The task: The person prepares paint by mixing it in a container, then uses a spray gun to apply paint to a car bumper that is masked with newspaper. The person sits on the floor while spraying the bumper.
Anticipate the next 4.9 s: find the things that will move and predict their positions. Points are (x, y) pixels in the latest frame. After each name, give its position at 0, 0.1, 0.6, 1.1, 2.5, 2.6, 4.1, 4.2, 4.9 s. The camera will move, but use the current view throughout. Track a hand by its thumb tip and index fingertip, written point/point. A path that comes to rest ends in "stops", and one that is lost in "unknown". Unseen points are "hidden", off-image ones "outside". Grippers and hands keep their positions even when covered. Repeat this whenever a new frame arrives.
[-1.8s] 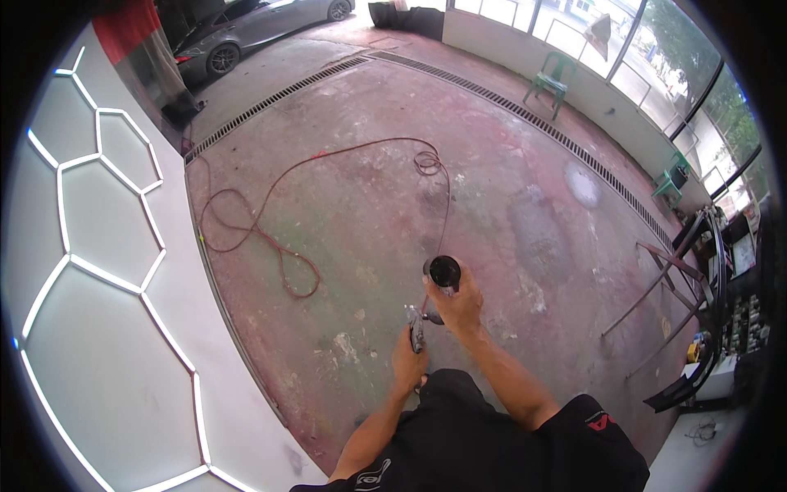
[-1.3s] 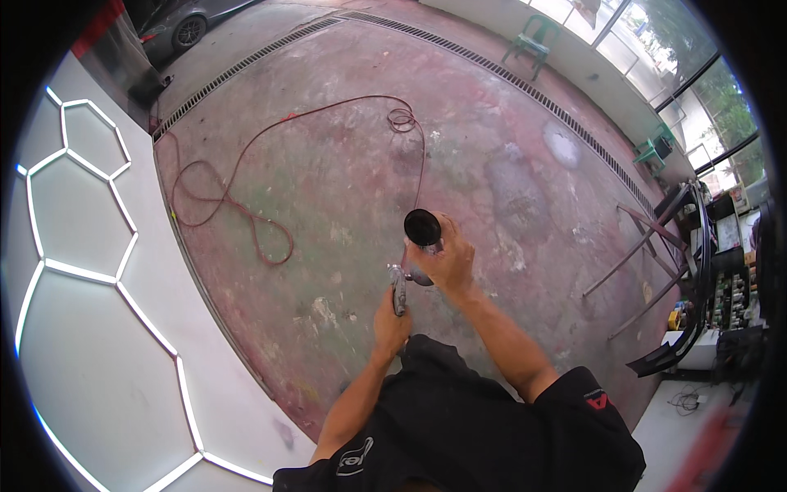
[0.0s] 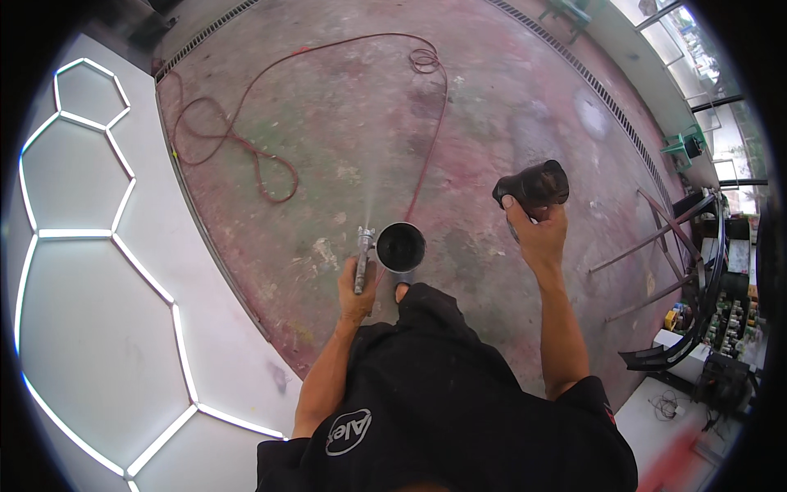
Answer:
metal spray gun with paint cup: (368, 251) (368, 252) (353, 273) (355, 387) (459, 470) (458, 469) (405, 472) (403, 471) (395, 473)
small dark paint container: (534, 186) (538, 187) (491, 164) (348, 245) (426, 478) (426, 480) (437, 467) (438, 467) (450, 453)
round paint-stained spray cup lid: (513, 231) (516, 230) (481, 207) (386, 268) (447, 469) (448, 470) (458, 461) (458, 461) (464, 452)
red air hose: (425, 61) (425, 61) (425, 61) (425, 61) (470, 431) (469, 433) (434, 410) (435, 407) (430, 378)
left hand: (372, 265)/(367, 268) (373, 266)/(367, 268) (365, 283)/(355, 277) (368, 387)/(350, 392) (459, 464)/(459, 465) (458, 463)/(458, 464) (406, 466)/(415, 470) (406, 465)/(414, 470) (400, 467)/(404, 474)
right hand: (509, 200)/(523, 183) (513, 200)/(527, 184) (471, 178)/(481, 157) (346, 272)/(338, 231) (432, 475)/(420, 471) (433, 477)/(421, 473) (442, 464)/(435, 457) (442, 464)/(436, 456) (450, 453)/(443, 443)

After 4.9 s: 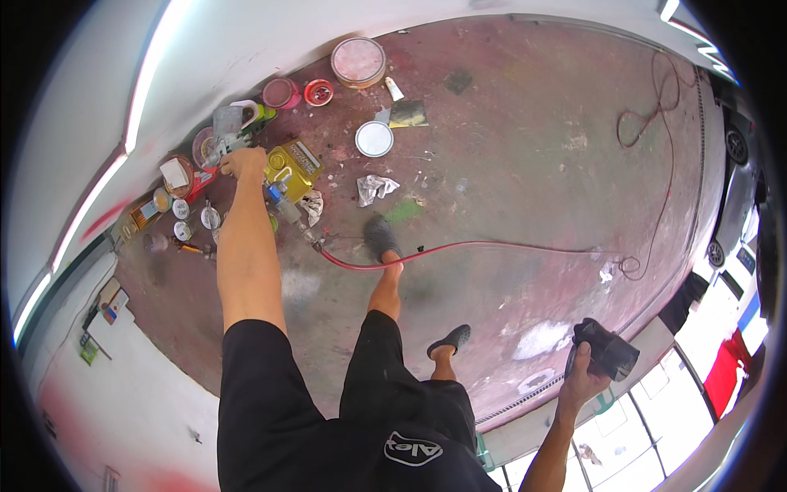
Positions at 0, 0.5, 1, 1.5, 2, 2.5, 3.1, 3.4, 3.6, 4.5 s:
metal spray gun with paint cup: (229, 144) (346, 220) (528, 349) (552, 379) (551, 385) (548, 376) (510, 293) (402, 256) (377, 251) (385, 247)
small dark paint container: (606, 348) (609, 416) (605, 455) (594, 447) (590, 442) (592, 440) (612, 392) (531, 195) (449, 126) (368, 97)
round paint-stained spray cup lid: (571, 360) hidden hidden hidden hidden (590, 450) hidden hidden hidden (446, 135)
red air hose: (504, 244) (561, 312) (632, 355) (621, 347) (593, 329) (586, 315) (629, 303) (599, 260) (472, 269) (467, 270)
left hand: (248, 155)/(224, 164) (361, 251)/(353, 217) (507, 368)/(524, 345) (534, 390)/(555, 373) (531, 393)/(554, 378) (525, 385)/(549, 367) (503, 319)/(502, 285) (425, 265)/(412, 256) (392, 256)/(392, 257) (397, 245)/(385, 239)
right hand: (583, 341)/(603, 328) (570, 389)/(606, 369) (582, 436)/(601, 419) (581, 446)/(590, 430) (581, 449)/(589, 435) (586, 449)/(593, 430) (593, 368)/(607, 338) (506, 200)/(518, 178) (438, 139)/(449, 125) (444, 113)/(445, 113)

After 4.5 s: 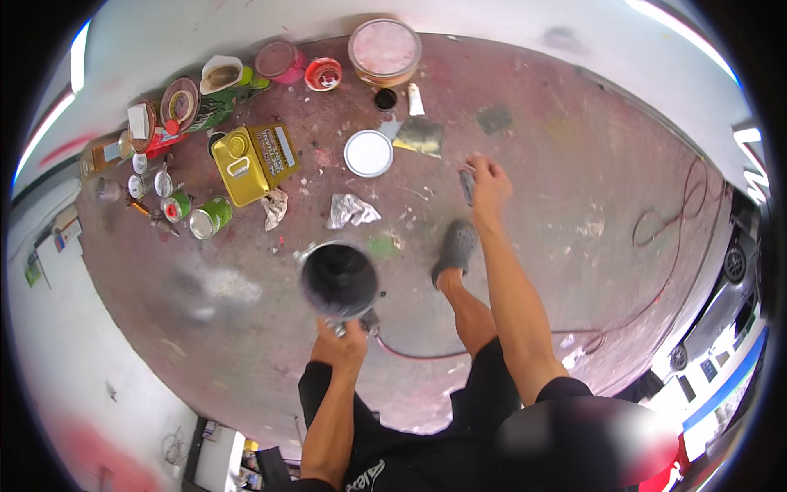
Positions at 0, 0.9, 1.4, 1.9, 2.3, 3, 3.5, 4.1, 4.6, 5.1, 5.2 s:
metal spray gun with paint cup: (337, 307) (658, 436) (718, 394) (728, 380) (737, 367) (748, 332) (748, 325) (753, 325) (757, 324) (764, 287) hidden
round paint-stained spray cup lid: (467, 186) (671, 488) hidden (724, 386) (734, 377) (747, 339) (747, 333) (754, 334) hidden hidden hidden
red air hose: (430, 357) (677, 435) (699, 425) (692, 418) (714, 394) (735, 352) (757, 300) (740, 303) (740, 286) (745, 260) (744, 255)
left hand: (353, 311)/(340, 297) (648, 446)/(664, 430) (714, 398)/(719, 393) (725, 386)/(727, 379) (736, 358)/(734, 355) (743, 324)/(741, 324) (743, 318)/(742, 318) (741, 304)/(739, 302) (745, 271)/(743, 269) (748, 251)/(747, 248) (747, 248)/(747, 245)
right hand: (476, 158)/(476, 157) (677, 480)/(682, 477) unknown

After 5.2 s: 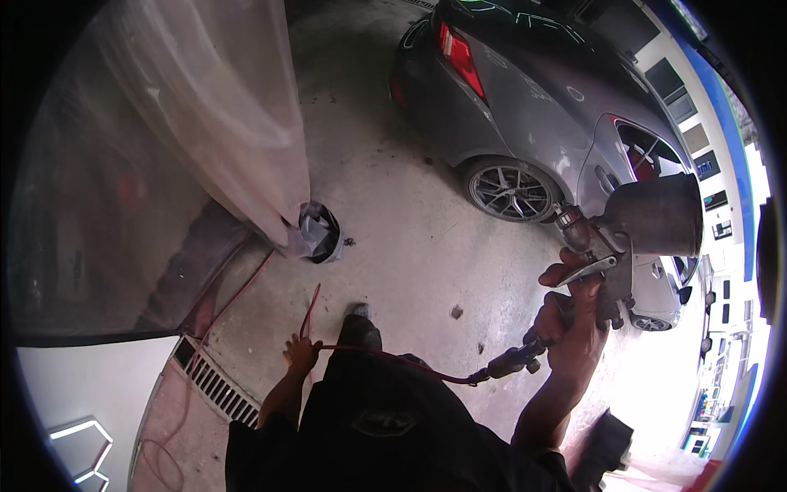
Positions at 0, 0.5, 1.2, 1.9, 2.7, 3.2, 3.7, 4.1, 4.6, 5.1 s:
metal spray gun with paint cup: (605, 256) outside outside outside outside outside outside outside outside outside
round paint-stained spray cup lid: (695, 214) outside outside outside outside outside outside outside outside outside
red air hose: (363, 349) (425, 204) (324, 73) (326, 19) outside outside outside outside outside outside
left hand: (318, 343)/(305, 343) (309, 275)/(300, 287) (290, 94)/(284, 105) (311, 21)/(308, 28) outside/(322, 0) outside outside outside outside outside
right hand: (598, 275)/(567, 255) outside outside outside outside outside outside outside outside outside

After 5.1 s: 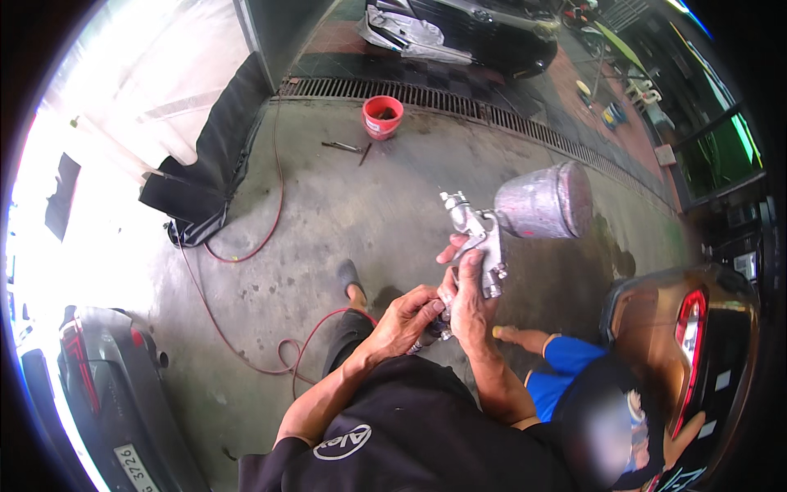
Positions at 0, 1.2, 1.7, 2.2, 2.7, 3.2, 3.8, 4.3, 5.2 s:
metal spray gun with paint cup: (484, 242) outside outside (399, 15) (401, 45) (402, 72) (404, 77) (406, 83) (407, 89)
round paint-stained spray cup lid: (577, 199) outside outside (419, 15) (421, 46) (417, 70) (419, 75) (421, 81) (422, 88)
red air hose: (322, 320) (292, 119) (299, 42) (355, 28) (362, 31) (360, 61) (356, 73) stops
left hand: (440, 303)/(447, 300) (253, 130)/(247, 140) (278, 34)/(274, 38) (343, 25)/(341, 30) (374, 40)/(372, 46) (385, 73)/(385, 77) (386, 82)/(388, 85) (387, 87)/(390, 89) (388, 92)/(390, 94)
right hand: (472, 250)/(455, 238) outside outside (397, 12)/(390, 16) (400, 41)/(395, 45) (402, 68)/(398, 72) (404, 74)/(400, 78) (405, 79)/(402, 83) (407, 86)/(403, 89)

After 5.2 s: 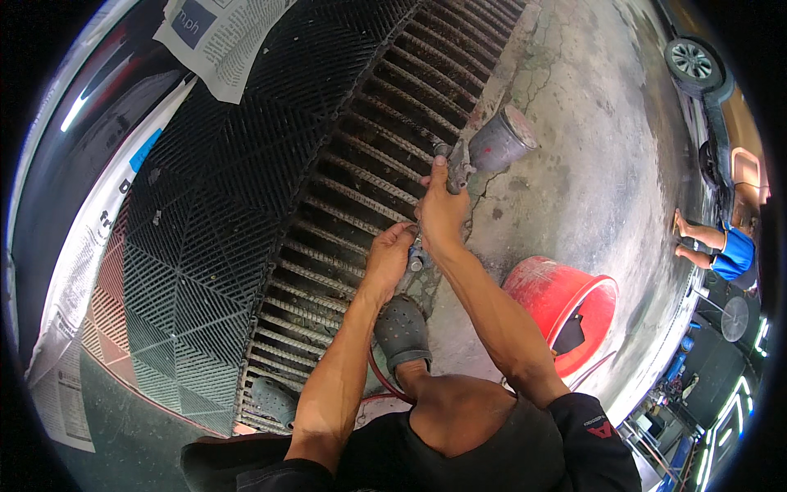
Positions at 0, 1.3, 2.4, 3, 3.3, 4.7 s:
metal spray gun with paint cup: (457, 165) hidden (53, 336) (47, 339) (47, 345) (49, 357)
red air hose: (384, 381) outside outside outside outside outside
left hand: (412, 233)/(424, 227) (162, 474)/(172, 463) (165, 394)/(168, 369) (166, 391)/(166, 359) (165, 390)/(167, 357) (171, 398)/(170, 364)

